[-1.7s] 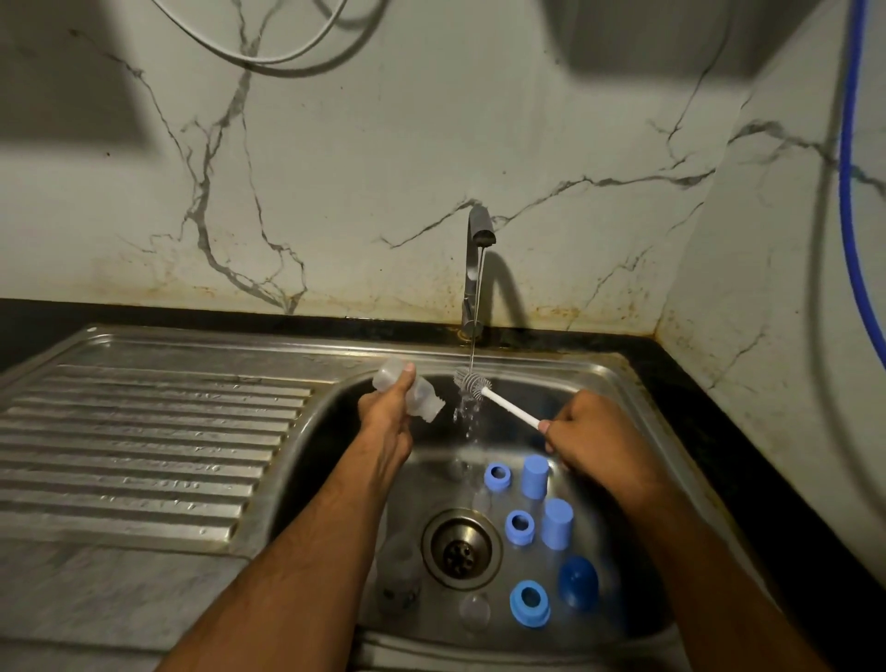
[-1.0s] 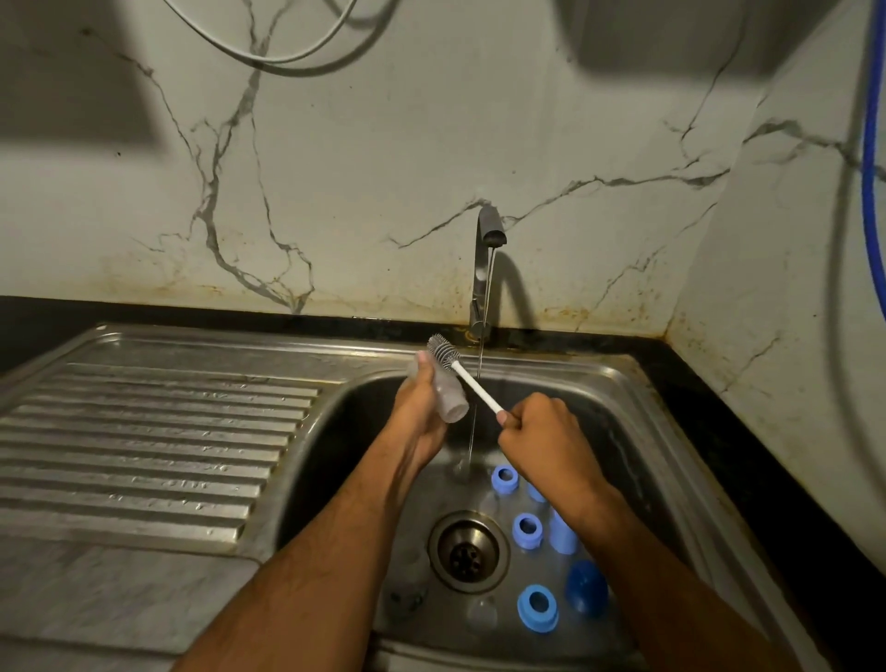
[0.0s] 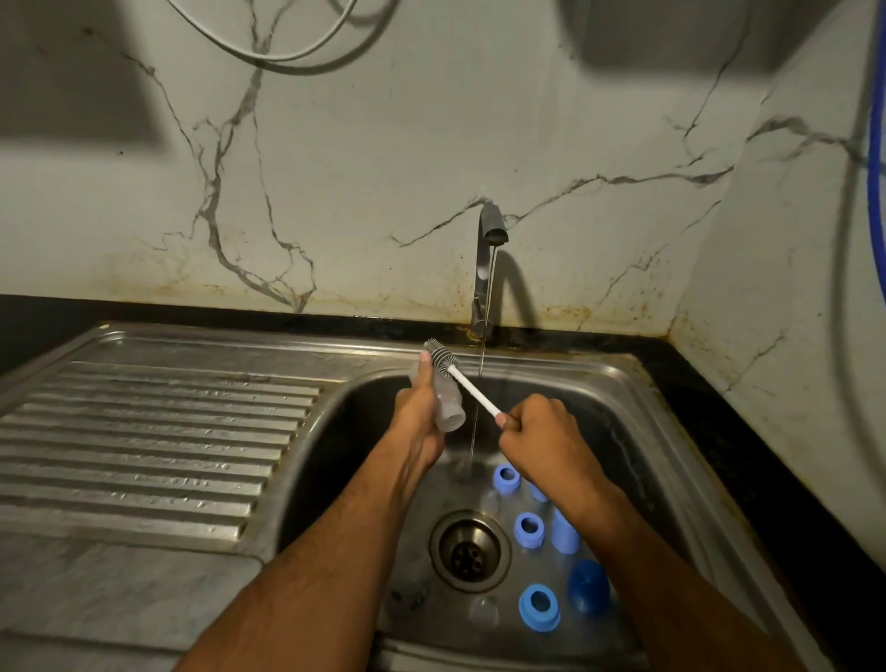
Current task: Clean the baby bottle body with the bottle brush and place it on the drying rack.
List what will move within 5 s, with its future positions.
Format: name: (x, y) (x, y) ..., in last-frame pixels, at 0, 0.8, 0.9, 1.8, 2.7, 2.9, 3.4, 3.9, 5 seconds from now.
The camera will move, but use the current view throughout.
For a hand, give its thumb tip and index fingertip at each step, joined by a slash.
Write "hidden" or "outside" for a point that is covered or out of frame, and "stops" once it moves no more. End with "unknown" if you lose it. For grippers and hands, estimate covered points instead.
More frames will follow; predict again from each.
translucent baby bottle body: (444, 396) (423, 395) (442, 396) (422, 399) (411, 395) (442, 398) (441, 399) (422, 393) (449, 416)
white bottle brush with grey bristles: (479, 395) (473, 407) (478, 397) (474, 410) (475, 414) (481, 398) (479, 396) (520, 415) (490, 405)
left hand: (429, 354)/(445, 382) (407, 345)/(426, 376) (429, 352)/(443, 379) (407, 357)/(422, 382) (395, 355)/(414, 379) (426, 360)/(438, 386) (435, 352)/(448, 379) (417, 354)/(421, 378) (457, 411)/(461, 390)
right hand: (499, 415)/(510, 440) (499, 424)/(512, 456) (501, 418)/(511, 443) (503, 429)/(521, 454) (504, 431)/(524, 454) (502, 419)/(517, 441) (500, 418)/(509, 440) (549, 426)/(563, 443) (517, 421)/(529, 444)

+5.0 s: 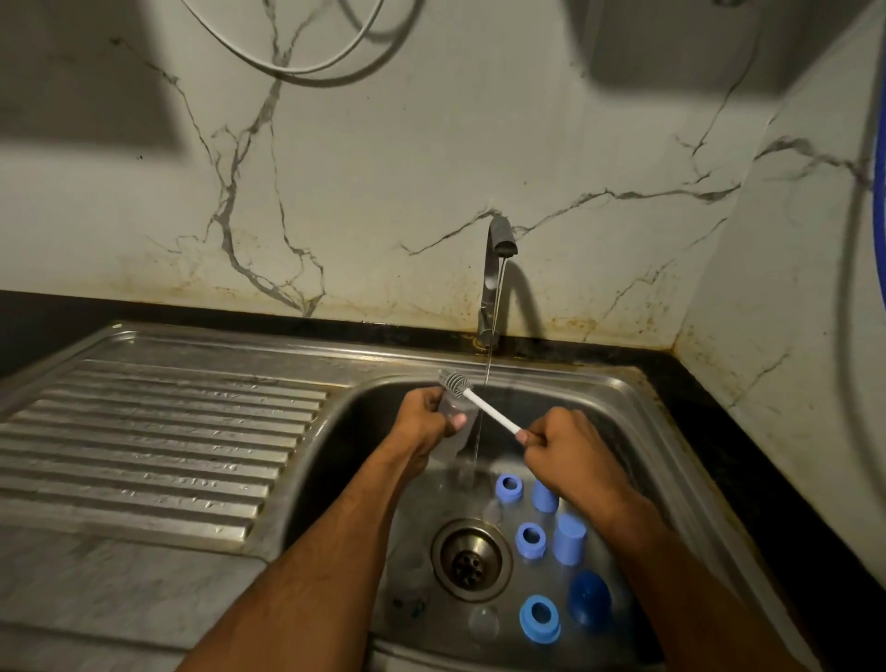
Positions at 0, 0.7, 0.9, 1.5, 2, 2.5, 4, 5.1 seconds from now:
translucent baby bottle body: (454, 424) (451, 423) (455, 429) (468, 427) (479, 429) (486, 415) (482, 438) (485, 436)
white bottle brush with grey bristles: (496, 414) (517, 418) (498, 420) (532, 425) (555, 409) stops
left hand: (462, 419)/(466, 398) (461, 414)/(462, 393) (463, 421)/(463, 398) (474, 418)/(472, 396) (497, 426)/(479, 397) (483, 400)/(457, 409) (496, 448)/(474, 417) (498, 447)/(479, 417)
right hand: (522, 431)/(533, 455) (544, 431)/(556, 454) (528, 436)/(549, 467) (565, 440)/(567, 466) (578, 428)/(578, 455) stops

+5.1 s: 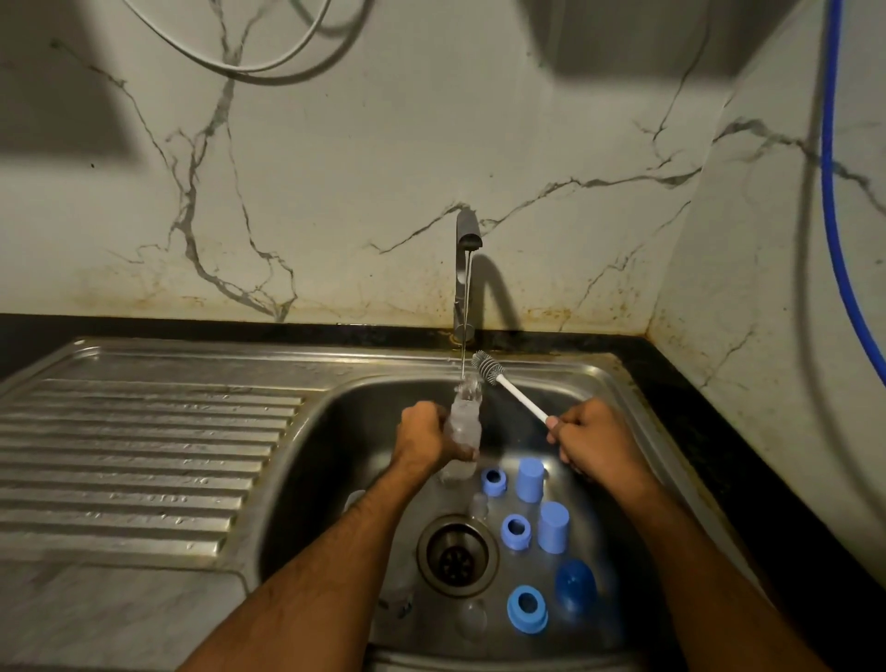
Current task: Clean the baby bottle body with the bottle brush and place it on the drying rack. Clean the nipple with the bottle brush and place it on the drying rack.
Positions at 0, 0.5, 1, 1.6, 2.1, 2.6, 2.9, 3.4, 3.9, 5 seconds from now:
translucent baby bottle body: (464, 431) (442, 408) (405, 405) (273, 347) (101, 354) (107, 363) stops
white bottle brush with grey bristles: (526, 402) (522, 428) (501, 442) (376, 394) (188, 389) (183, 391) (181, 394) (193, 392) (269, 401) (522, 439)
left hand: (478, 441)/(458, 413) (457, 430)/(430, 400) (431, 406)/(387, 381) (292, 362)/(250, 317) (111, 361)/(69, 331) (112, 371)/(81, 343) (115, 373)/(86, 345) (105, 389)/(76, 366) (124, 412)/(98, 389) (455, 452)/(445, 440)
right hand: (549, 418)/(552, 445) (547, 438)/(555, 463) (530, 451)/(541, 477) (402, 404)/(417, 435) (212, 397)/(227, 421) (206, 400)/(218, 419) (205, 400)/(214, 419) (214, 400)/(226, 410) (295, 411)/(303, 434) (549, 447)/(557, 449)

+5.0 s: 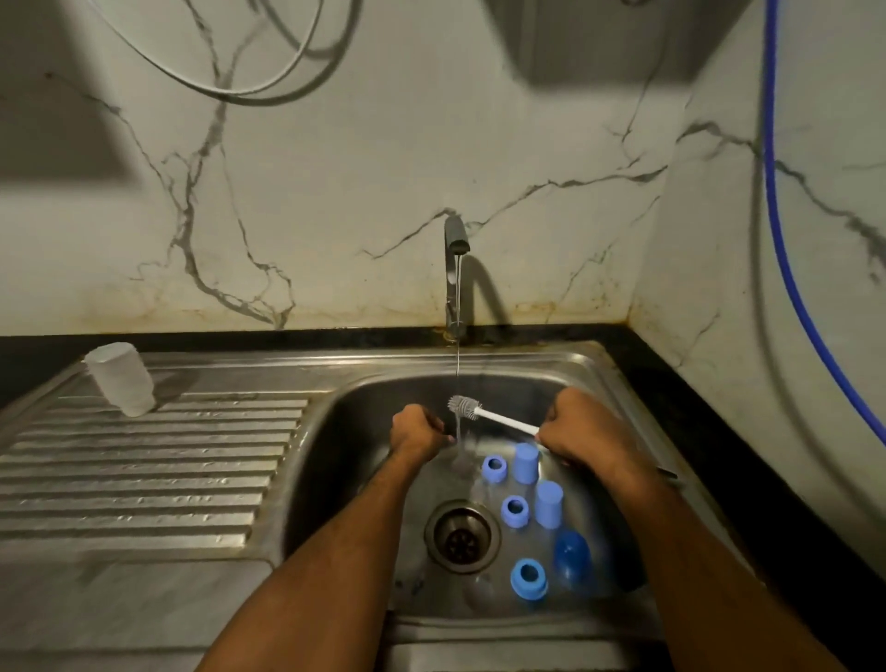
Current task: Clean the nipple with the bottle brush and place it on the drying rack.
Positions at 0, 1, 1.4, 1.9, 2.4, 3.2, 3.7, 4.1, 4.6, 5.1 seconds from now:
white bottle brush with grey bristles: (515, 424) (513, 430) (511, 421) (487, 410) (470, 414) (456, 416) (458, 417) (466, 420) stops
clear silicone bottle nipple: hidden (459, 463) (446, 435) (411, 415) (400, 398) (399, 394) (401, 397) (402, 403) stops
left hand: (454, 441)/(444, 431) (462, 453)/(456, 449) (436, 426)/(447, 422) (410, 404)/(409, 407) (402, 386)/(400, 391) (402, 379)/(405, 380) (409, 378)/(414, 383) (411, 380)/(418, 391) (419, 386)/(425, 396) (417, 386)/(421, 404)
right hand: (540, 430)/(547, 431) (543, 431)/(547, 437) (534, 431)/(547, 438) (507, 420)/(525, 428) (494, 423)/(512, 437) (482, 424)/(495, 447) (482, 426)/(495, 448) (488, 432)/(504, 448) stops

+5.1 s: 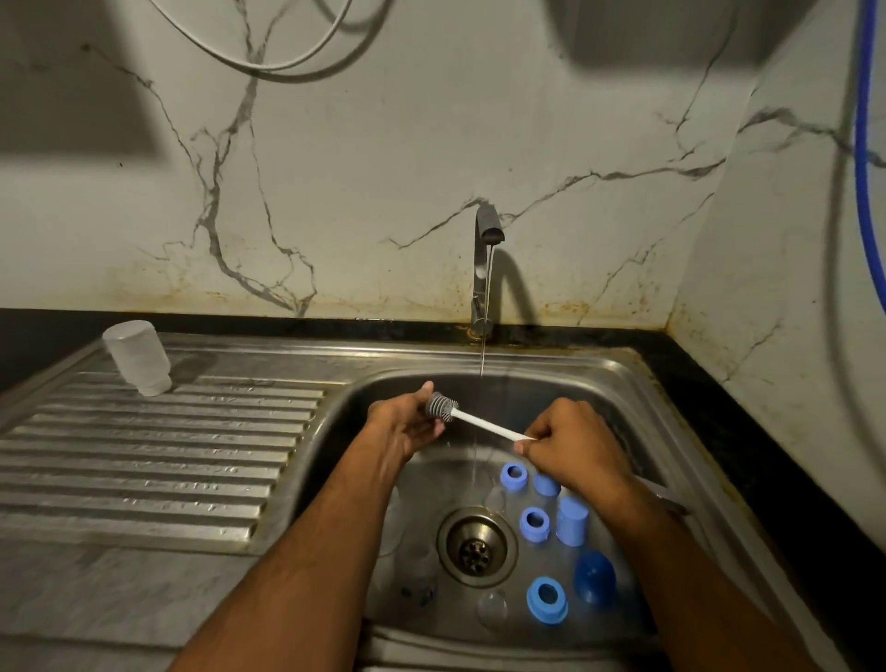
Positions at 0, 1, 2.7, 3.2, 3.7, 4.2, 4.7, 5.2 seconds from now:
white bottle brush with grey bristles: (493, 428) (496, 431) (521, 418) (477, 427) (485, 416) (481, 418) (475, 416) (496, 414)
clear silicone bottle nipple: (425, 406) (426, 394) (445, 400) (421, 401) (450, 403) (436, 405) (444, 404) (425, 402)
left hand: (438, 384)/(441, 403) (424, 376)/(438, 379) (438, 399)/(436, 388) (427, 405)/(419, 396) (451, 402)/(442, 396) (434, 403)/(435, 393) (441, 408)/(444, 395) (423, 396)/(427, 387)
right hand: (517, 440)/(529, 453) (521, 435)/(513, 464) (550, 435)/(557, 456) (495, 439)/(512, 453) (499, 431)/(512, 439) (497, 436)/(513, 457) (491, 432)/(499, 452) (515, 429)/(530, 455)

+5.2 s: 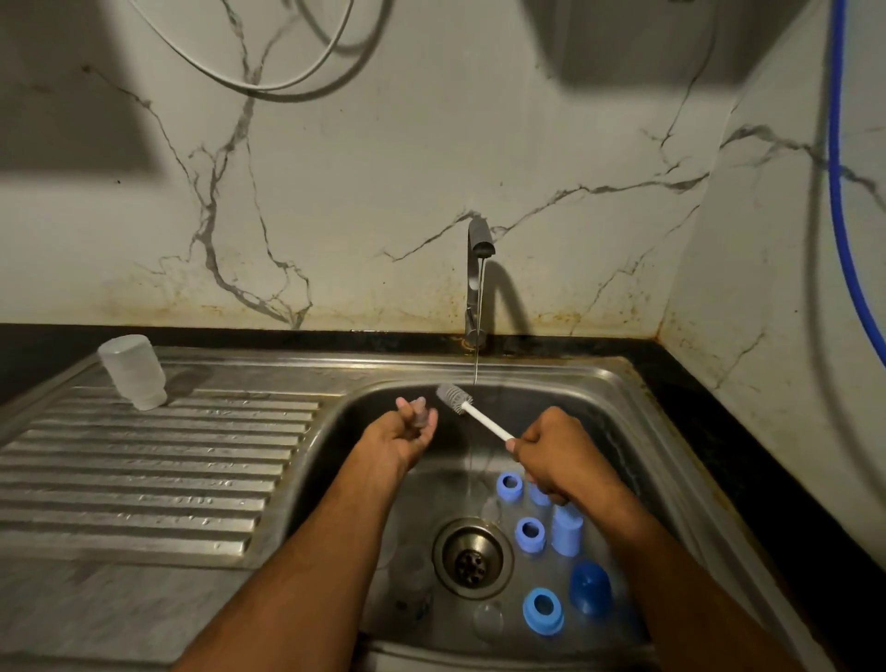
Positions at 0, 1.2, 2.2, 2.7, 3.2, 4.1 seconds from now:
white bottle brush with grey bristles: (490, 424) (471, 439) (503, 416) (527, 419) (526, 421) (523, 424)
clear silicone bottle nipple: (419, 413) (422, 421) (449, 419) (466, 419) (476, 432) (477, 418)
left hand: (418, 407)/(422, 397) (421, 418)/(431, 408) (442, 414)/(452, 410) (472, 418)/(475, 422) stops
right hand: (509, 439)/(524, 464) (490, 452)/(504, 462) (519, 434)/(537, 452) (540, 436)/(557, 463) stops

